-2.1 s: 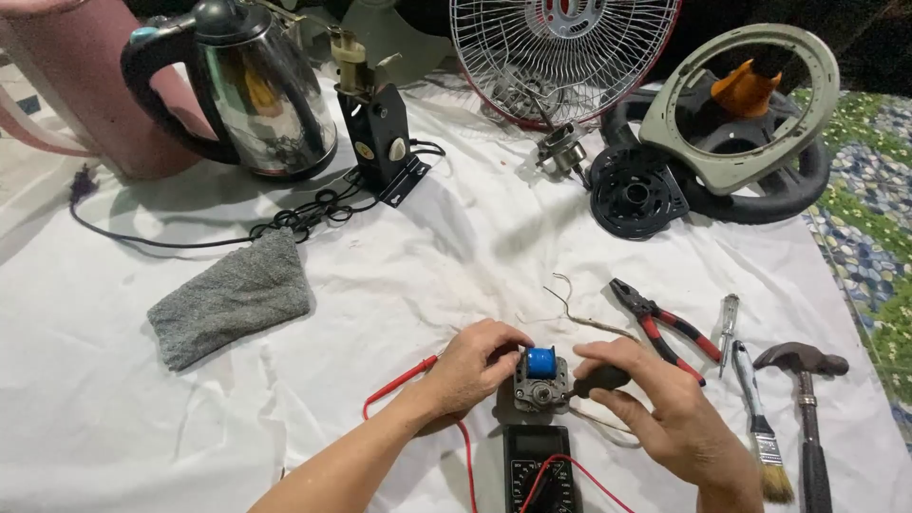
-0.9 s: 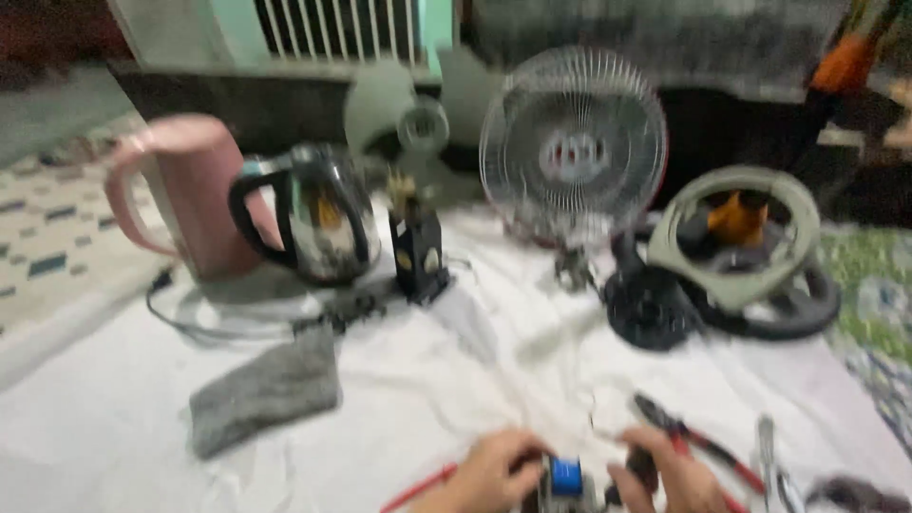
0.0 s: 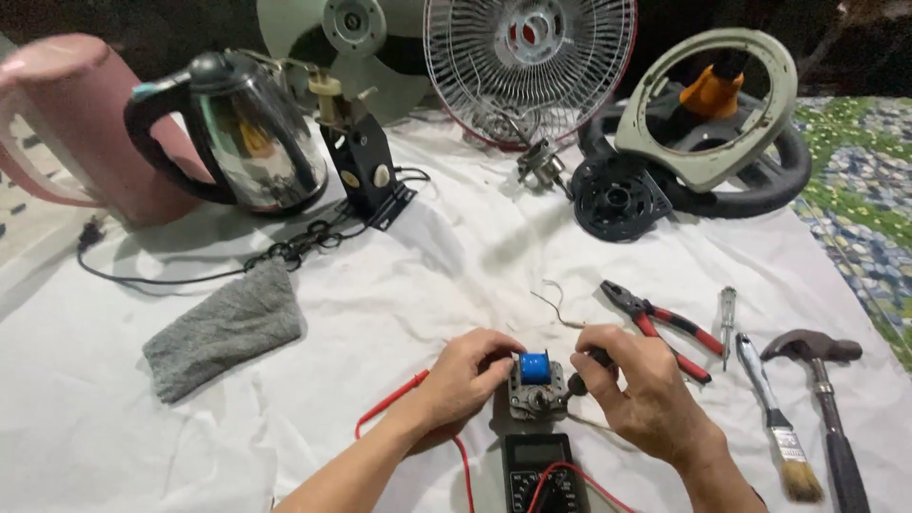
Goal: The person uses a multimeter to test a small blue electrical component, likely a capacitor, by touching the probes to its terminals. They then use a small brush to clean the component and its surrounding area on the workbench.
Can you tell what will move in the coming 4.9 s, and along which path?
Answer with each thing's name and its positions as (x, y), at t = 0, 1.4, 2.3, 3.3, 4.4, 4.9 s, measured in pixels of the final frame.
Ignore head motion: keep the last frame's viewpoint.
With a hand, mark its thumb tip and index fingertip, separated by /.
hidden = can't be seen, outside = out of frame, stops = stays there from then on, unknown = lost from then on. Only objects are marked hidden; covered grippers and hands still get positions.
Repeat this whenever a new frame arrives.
black-handled screwdriver: (589, 370) (590, 368) (583, 364) (578, 339) (535, 345) (524, 356)
right hand: (578, 360)/(581, 353) (564, 381)/(572, 345) (561, 382)/(563, 339) (554, 357)/(559, 329) (526, 345)/(519, 321) (513, 361)/(506, 336)

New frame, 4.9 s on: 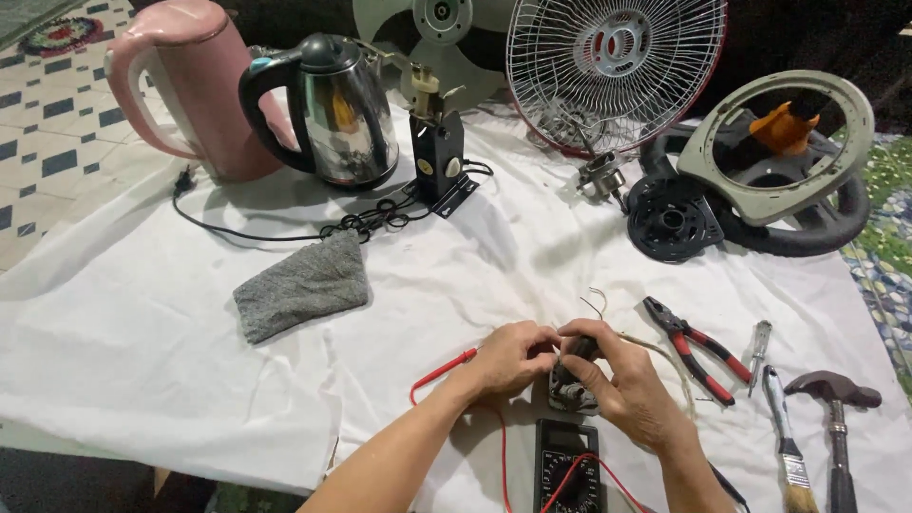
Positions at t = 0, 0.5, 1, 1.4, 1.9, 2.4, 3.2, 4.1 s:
black-handled screwdriver: (576, 356) (572, 360) (569, 363) (560, 378) (561, 380) (568, 375) (585, 366) (569, 374)
right hand: (567, 359)/(560, 336) (563, 370)/(556, 345) (544, 378)/(554, 348) (536, 396)/(532, 371) (536, 401)/(531, 372) (549, 387)/(534, 353) (574, 375)/(562, 345) (555, 388)/(543, 350)

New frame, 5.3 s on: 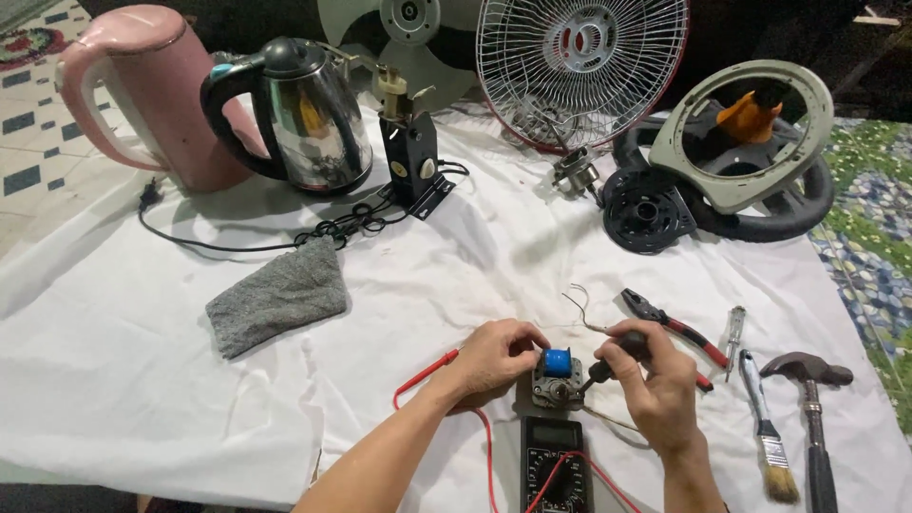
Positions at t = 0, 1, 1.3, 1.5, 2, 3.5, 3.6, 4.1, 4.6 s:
black-handled screwdriver: (614, 358) (604, 365) (611, 368) (612, 366) (611, 363) (567, 349) (565, 349) (563, 353) (552, 366)
right hand: (607, 347)/(611, 335) (593, 372)/(583, 334) (577, 376)/(604, 358) (590, 368)/(593, 354) (592, 366)/(596, 336) (552, 350)/(554, 348) (549, 350)/(553, 351) (544, 358)/(548, 360) (530, 376)/(531, 371)

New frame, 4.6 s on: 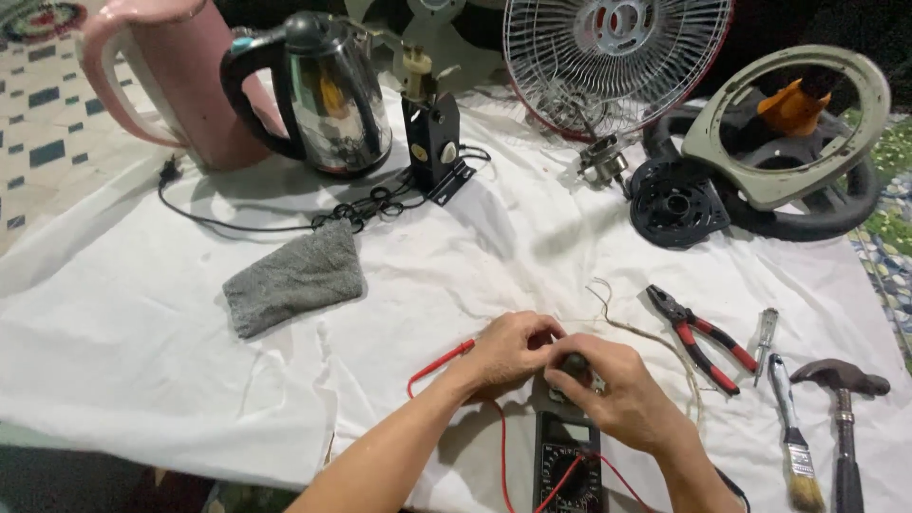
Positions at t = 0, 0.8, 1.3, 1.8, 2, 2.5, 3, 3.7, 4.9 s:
black-handled screwdriver: (573, 365) (555, 377) (569, 363) (570, 357) (571, 356) (570, 360) (565, 355) (674, 358) (638, 380)
right hand: (549, 374)/(550, 369) (550, 390)/(524, 366) (567, 378)/(546, 338) (567, 372)/(551, 330) (567, 372)/(551, 329) (562, 377)/(551, 337) (539, 374)/(559, 354) (668, 349)/(686, 327) (610, 388)/(620, 365)

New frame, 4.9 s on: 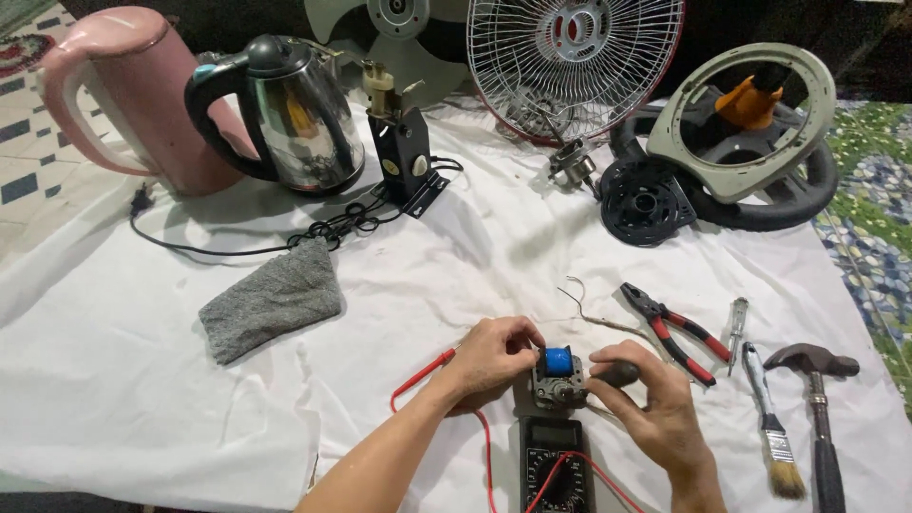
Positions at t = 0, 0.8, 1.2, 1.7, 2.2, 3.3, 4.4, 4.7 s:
black-handled screwdriver: (613, 375) (621, 374) (626, 389) (651, 367) (568, 348) (542, 363) (627, 361) (622, 358)
right hand: (587, 385)/(595, 362) (584, 375)/(609, 379) (603, 388)/(594, 383) (635, 366)/(640, 346) (544, 361)/(552, 351) (511, 382)/(528, 358) (611, 359)/(623, 339) (606, 356)/(617, 339)

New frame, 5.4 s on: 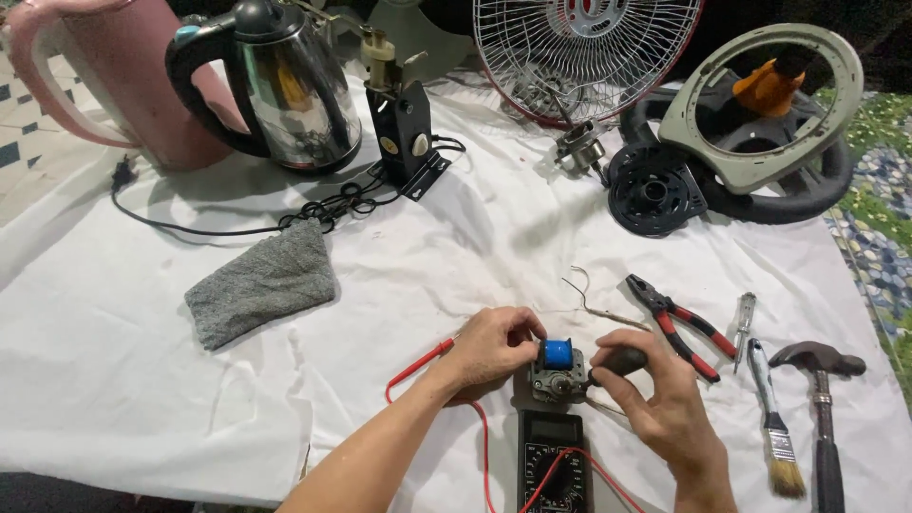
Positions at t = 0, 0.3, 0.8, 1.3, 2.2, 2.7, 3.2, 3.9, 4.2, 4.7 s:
black-handled screwdriver: (614, 365) (602, 385) (621, 376) (623, 378) (622, 383) (628, 364) (571, 357) (565, 371) (546, 365) (549, 376)
right hand: (596, 374)/(602, 345) (581, 398)/(576, 380) (588, 382)/(605, 376) (601, 389)/(598, 371) (595, 398)/(591, 380) (592, 370)/(621, 370) (544, 373)/(550, 359) (543, 387)/(541, 370) (525, 383)/(542, 372) (540, 392)/(526, 365)

